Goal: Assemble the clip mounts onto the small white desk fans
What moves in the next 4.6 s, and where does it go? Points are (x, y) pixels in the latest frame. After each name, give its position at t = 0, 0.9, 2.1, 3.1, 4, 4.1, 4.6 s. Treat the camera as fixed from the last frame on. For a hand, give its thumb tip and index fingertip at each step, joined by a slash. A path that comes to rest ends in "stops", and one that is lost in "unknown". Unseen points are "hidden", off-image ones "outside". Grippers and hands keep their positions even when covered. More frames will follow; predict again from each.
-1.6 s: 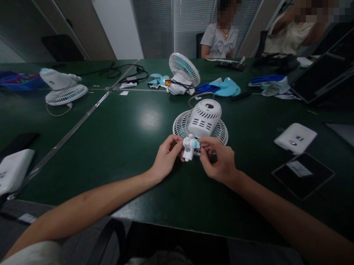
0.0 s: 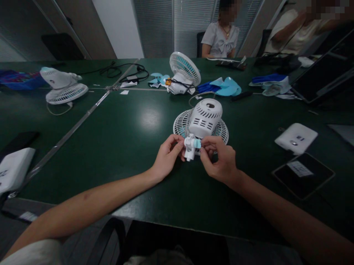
right hand: (202, 151)/(202, 144) (200, 147)/(202, 147) (200, 149)/(201, 144) (202, 150)/(200, 142) (200, 149)/(201, 146) (199, 148)/(201, 149) (205, 147)/(203, 157)

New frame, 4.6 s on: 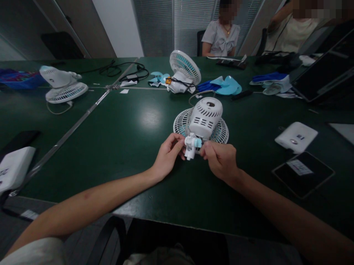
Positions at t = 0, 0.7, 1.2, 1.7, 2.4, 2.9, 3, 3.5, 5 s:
small white desk fan: (203, 121) (201, 123) (158, 104) (133, 96) (134, 96) (134, 95) (135, 96) (168, 106) (200, 123)
white plastic clip mount joint: (190, 147) (169, 126) (133, 110) (114, 107) (117, 106) (120, 105) (127, 106) (159, 129) (179, 144)
light blue screw knob: (198, 143) (174, 122) (135, 105) (116, 103) (123, 106) (136, 130) (136, 130) (159, 139) (210, 141)
left hand: (185, 140)/(185, 142) (176, 130)/(176, 117) (138, 110)/(134, 101) (121, 106)/(116, 98) (129, 107)/(124, 97) (128, 103)/(125, 107) (133, 105)/(127, 107) (163, 121)/(158, 122) (186, 150)/(183, 142)
right hand: (205, 145)/(203, 155) (206, 150)/(204, 161) (205, 148)/(202, 159) (204, 148)/(200, 159) (202, 148)/(200, 158) (201, 148)/(199, 158) (201, 148)/(198, 158) (199, 151)/(196, 158) (212, 142)/(208, 145)

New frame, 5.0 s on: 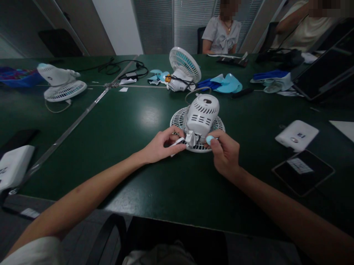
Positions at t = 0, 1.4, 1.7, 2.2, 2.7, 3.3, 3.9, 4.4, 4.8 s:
white plastic clip mount joint: (179, 143) (184, 144) (183, 144) (185, 146) (188, 145) (189, 145) (190, 146) (190, 145) (188, 145)
light blue screw knob: (210, 140) (201, 144) (197, 145) (197, 142) stops
left hand: (186, 148)/(182, 141) (186, 138)/(184, 138) (185, 139)/(183, 137) (186, 144)/(184, 141) (185, 146)/(188, 138) (186, 145)/(188, 138) (187, 147)/(188, 139) (186, 145)/(188, 137) (186, 144)/(187, 137)
right hand: (211, 141)/(208, 144) (203, 149)/(199, 141) (202, 148)/(196, 143) (202, 148)/(194, 144) (203, 145)/(194, 139) (199, 149)/(196, 137) (201, 141)/(202, 146) (202, 147)/(197, 139) (199, 145)/(198, 141)

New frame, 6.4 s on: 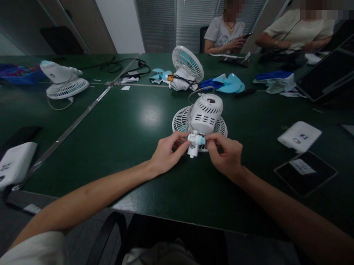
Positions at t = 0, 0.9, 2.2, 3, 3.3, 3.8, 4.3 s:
small white desk fan: (203, 120) (203, 120) (202, 120) (159, 99) (125, 93) (120, 93) (121, 93)
white plastic clip mount joint: (193, 145) (193, 144) (191, 147) (133, 105) (103, 103) hidden hidden
light blue screw knob: (202, 140) (202, 142) (195, 138) (135, 100) (103, 98) (102, 97) (115, 100)
left hand: (190, 145)/(191, 136) (189, 144)/(191, 135) (187, 145)/(195, 132) (141, 104)/(138, 99) (109, 100)/(102, 96) (110, 99)/(102, 93) (122, 101)/(116, 97)
right hand: (209, 142)/(205, 142) (209, 146)/(201, 140) (207, 148)/(199, 144) (207, 147)/(199, 141) (206, 147)/(198, 143) (205, 147)/(197, 144) (204, 148)/(196, 145)

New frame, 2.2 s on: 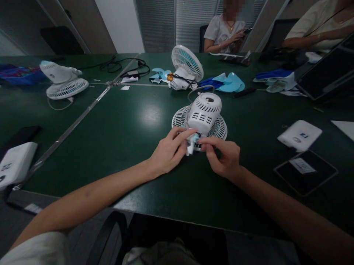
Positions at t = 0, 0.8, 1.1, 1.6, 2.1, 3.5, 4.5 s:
small white desk fan: (202, 119) (159, 99) (124, 92) (120, 93) (121, 92) (123, 92) (208, 122)
white plastic clip mount joint: (190, 146) (133, 104) (102, 103) hidden hidden (135, 121) (182, 155)
light blue screw knob: (195, 138) (135, 100) (102, 98) (102, 97) (115, 100) (141, 111) hidden
left hand: (187, 144)/(195, 131) (141, 103)/(138, 98) (109, 100)/(102, 96) (110, 99)/(102, 93) (122, 101)/(116, 96) (123, 106)/(117, 101) (187, 145)/(195, 134)
right hand: (207, 147)/(198, 143) (207, 147)/(199, 140) (206, 147)/(198, 142) (204, 147)/(197, 143) (204, 147)/(196, 145) (203, 148)/(195, 148) (192, 157)/(187, 152)

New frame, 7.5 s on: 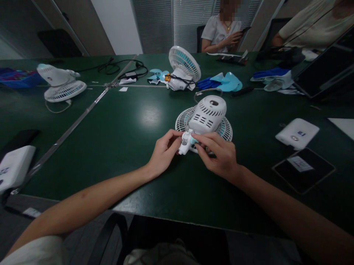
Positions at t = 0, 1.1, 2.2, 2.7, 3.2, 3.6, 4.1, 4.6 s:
right hand: (200, 147)/(193, 137) (201, 149)/(198, 142) (199, 148)/(200, 144) (203, 144)/(200, 142) (197, 150)/(201, 152) (197, 149)/(199, 144) (202, 147)/(200, 142) (198, 147)/(202, 152)

